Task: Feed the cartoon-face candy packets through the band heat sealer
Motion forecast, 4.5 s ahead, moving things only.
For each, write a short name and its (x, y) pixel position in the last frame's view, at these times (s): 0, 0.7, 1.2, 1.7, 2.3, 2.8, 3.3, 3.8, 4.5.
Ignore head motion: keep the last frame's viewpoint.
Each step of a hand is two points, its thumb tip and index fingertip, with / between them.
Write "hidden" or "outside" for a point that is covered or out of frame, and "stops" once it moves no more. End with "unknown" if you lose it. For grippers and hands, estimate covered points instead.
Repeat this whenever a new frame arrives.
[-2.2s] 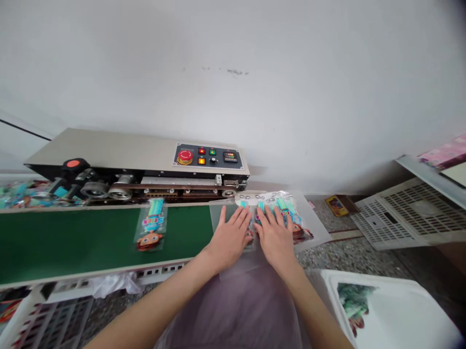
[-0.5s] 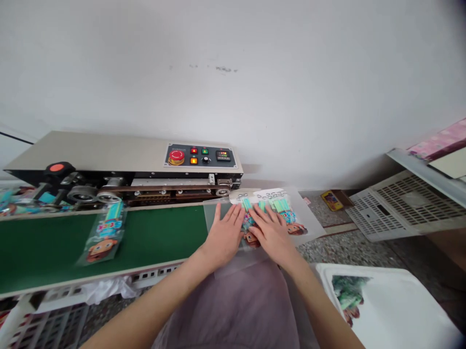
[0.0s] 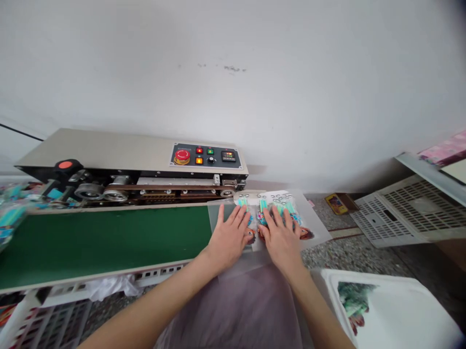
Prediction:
cartoon-face candy packet: (246, 222) (243, 222) (217, 222) (132, 230) (132, 230) hidden hidden hidden hidden
cartoon-face candy packet: hidden hidden (248, 219) (240, 222) (166, 226) (166, 226) hidden hidden hidden
cartoon-face candy packet: hidden hidden hidden (257, 222) (246, 223) (201, 224) (114, 233) (114, 233) hidden
cartoon-face candy packet: hidden hidden hidden hidden hidden (253, 221) (240, 225) (171, 224) (171, 224)
cartoon-face candy packet: hidden hidden hidden hidden hidden hidden (261, 218) (248, 221) (200, 219)
cartoon-face candy packet: hidden hidden hidden hidden hidden hidden hidden (262, 218) (247, 218)
left hand: (254, 235)/(252, 216) (250, 234)/(249, 215) (222, 227)/(222, 212) (248, 230)/(248, 212) (261, 233)/(258, 214) (226, 224)/(223, 207) (246, 231)/(246, 213) (252, 229)/(253, 212) (240, 222)/(239, 209)
right hand: (264, 225)/(265, 211) (264, 210)/(256, 194) (246, 216)/(248, 203) (260, 220)/(256, 209) (281, 218)/(285, 207) (260, 216)/(262, 203) (259, 220)/(264, 207) (262, 220)/(258, 210) (276, 214)/(274, 204)

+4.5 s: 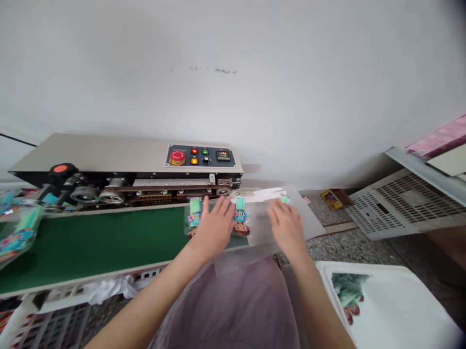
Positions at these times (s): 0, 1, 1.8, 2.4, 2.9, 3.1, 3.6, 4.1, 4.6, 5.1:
cartoon-face candy packet: (194, 217) outside hidden hidden hidden hidden hidden hidden hidden hidden
cartoon-face candy packet: (286, 211) (232, 214) (232, 215) (235, 218) (224, 217) (203, 219) hidden hidden hidden hidden
left hand: (234, 219)/(234, 206) (179, 279)/(190, 255) (240, 238)/(239, 220) (238, 238)/(239, 218) (225, 238)/(229, 218) (193, 242)/(204, 223) (293, 336)/(314, 315) outside outside (374, 326)/(372, 322)
right hand: (269, 210)/(267, 201) (229, 221)/(230, 205) (237, 201)/(232, 195) (246, 208)/(237, 197) (232, 216)/(227, 203) (234, 227)/(229, 215) (398, 342)/(383, 333) (337, 301)/(362, 294) (344, 291)/(371, 290) unknown

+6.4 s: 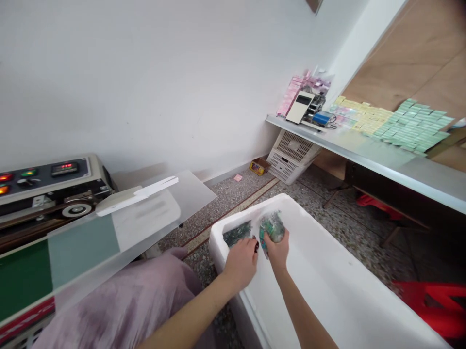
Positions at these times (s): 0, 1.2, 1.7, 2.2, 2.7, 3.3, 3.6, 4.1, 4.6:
bunch of candy packets: (272, 230) (88, 227) (82, 222) (77, 236) (78, 245) (82, 247) (78, 246) (125, 224) (150, 210)
left hand: (255, 254)/(259, 245) (74, 296)/(90, 214) (85, 261)/(94, 208) (88, 252)/(96, 228) (82, 244)/(100, 231) (75, 239)/(106, 224) (88, 238)/(107, 223) (118, 212)/(137, 204) (142, 208)/(132, 204)
right hand: (266, 231)/(279, 225) (55, 242)/(116, 207) (73, 232)/(119, 206) (91, 239)/(109, 218) (101, 240)/(114, 220) (117, 231)/(104, 225) (109, 227)/(98, 221) (136, 198)/(153, 190) (165, 193)/(183, 179)

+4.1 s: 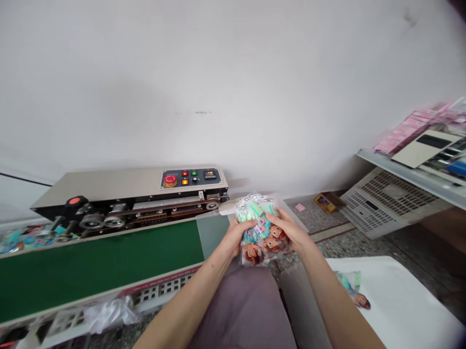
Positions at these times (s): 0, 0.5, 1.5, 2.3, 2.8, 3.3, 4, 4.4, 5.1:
bunch of candy packets: (260, 232) (265, 221) (244, 221) (241, 218) stops
cartoon-face candy packet: hidden hidden (230, 233) (197, 231) (123, 249) (123, 249) hidden hidden hidden
cartoon-face candy packet: hidden hidden hidden hidden (231, 229) (225, 231) (153, 243) (153, 243) hidden
cartoon-face candy packet: hidden hidden hidden hidden hidden hidden (220, 224) (214, 225) (186, 232)
left hand: (260, 222)/(258, 216) (259, 220)/(250, 213) (235, 238)/(237, 223) (215, 230)/(213, 217) (231, 234)/(237, 222) (229, 234)/(229, 219) (222, 243)/(234, 231) (232, 238)/(236, 221) (205, 232)/(207, 221)
right hand: (266, 213)/(266, 206) (272, 211)/(281, 202) (248, 226)/(245, 213) (230, 223)/(232, 212) (256, 225)/(247, 218) (250, 225)/(242, 219) (246, 227)/(242, 220) (242, 227)/(237, 216) (241, 222)/(238, 212)

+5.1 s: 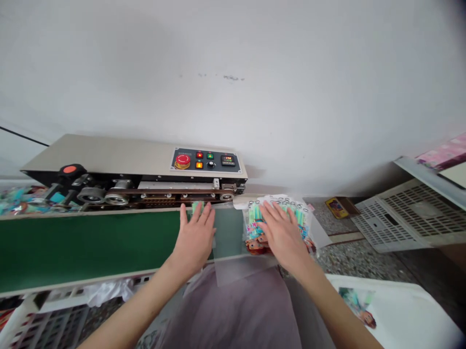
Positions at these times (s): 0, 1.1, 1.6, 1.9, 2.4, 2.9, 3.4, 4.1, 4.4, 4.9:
cartoon-face candy packet: (198, 226) outside hidden hidden hidden hidden hidden hidden hidden hidden
cartoon-face candy packet: (256, 231) (275, 229) (296, 264) (279, 238) (262, 232) (260, 229) (287, 240) (242, 238) (243, 226) (235, 226)
cartoon-face candy packet: hidden (249, 231) (245, 230) (245, 230) (240, 231) (241, 230) (226, 225) (102, 236) (102, 236) hidden
left hand: (216, 226)/(219, 213) (243, 211)/(250, 206) (252, 242)/(253, 221) (251, 246)/(253, 223) (253, 246)/(252, 222) (251, 243)/(250, 220) (236, 232)/(233, 214) (241, 222)/(241, 227) (237, 223)/(245, 211) (238, 233)/(242, 217)
right hand: (260, 222)/(256, 209) (290, 196)/(293, 196) (283, 222)/(286, 225) (259, 212)/(247, 206) (251, 209)/(240, 206) (257, 209)/(243, 202) (270, 203)/(261, 199) (245, 203)/(247, 209) (245, 195)/(245, 200) (269, 222)/(262, 211)

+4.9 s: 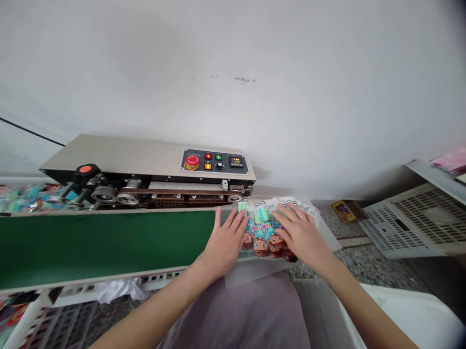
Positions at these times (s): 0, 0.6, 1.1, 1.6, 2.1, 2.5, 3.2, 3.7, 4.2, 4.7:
cartoon-face candy packet: (243, 228) (179, 224) (179, 224) hidden hidden hidden hidden hidden hidden hidden
cartoon-face candy packet: (261, 231) (256, 232) (212, 225) (127, 235) (127, 235) hidden hidden hidden hidden hidden
cartoon-face candy packet: hidden hidden (254, 230) (245, 226) (196, 226) (196, 226) hidden hidden hidden hidden
cartoon-face candy packet: hidden hidden hidden (260, 229) (257, 227) (238, 226) (125, 231) (125, 231) hidden hidden
cartoon-face candy packet: hidden hidden hidden hidden (274, 230) (257, 229) (249, 228) (193, 226) (193, 226) hidden
cartoon-face candy packet: hidden hidden hidden hidden hidden hidden (264, 228) (256, 228) (254, 229) (250, 229)
left hand: (247, 235)/(251, 219) (259, 238)/(260, 219) (250, 235)/(246, 216) (249, 235)/(245, 217) (250, 235)/(249, 217) (245, 236)/(244, 219) (244, 233)/(252, 217) (246, 234)/(254, 219) (261, 241)/(261, 222) (258, 238)/(257, 220)
right hand: (278, 224)/(270, 213) (271, 230)/(266, 217) (264, 233)/(262, 218) (260, 227)/(258, 212) (273, 224)/(269, 213) (259, 226)/(258, 212) (271, 230)/(259, 217) (284, 227)/(278, 215) (264, 216)/(254, 206) (283, 224)/(280, 208)

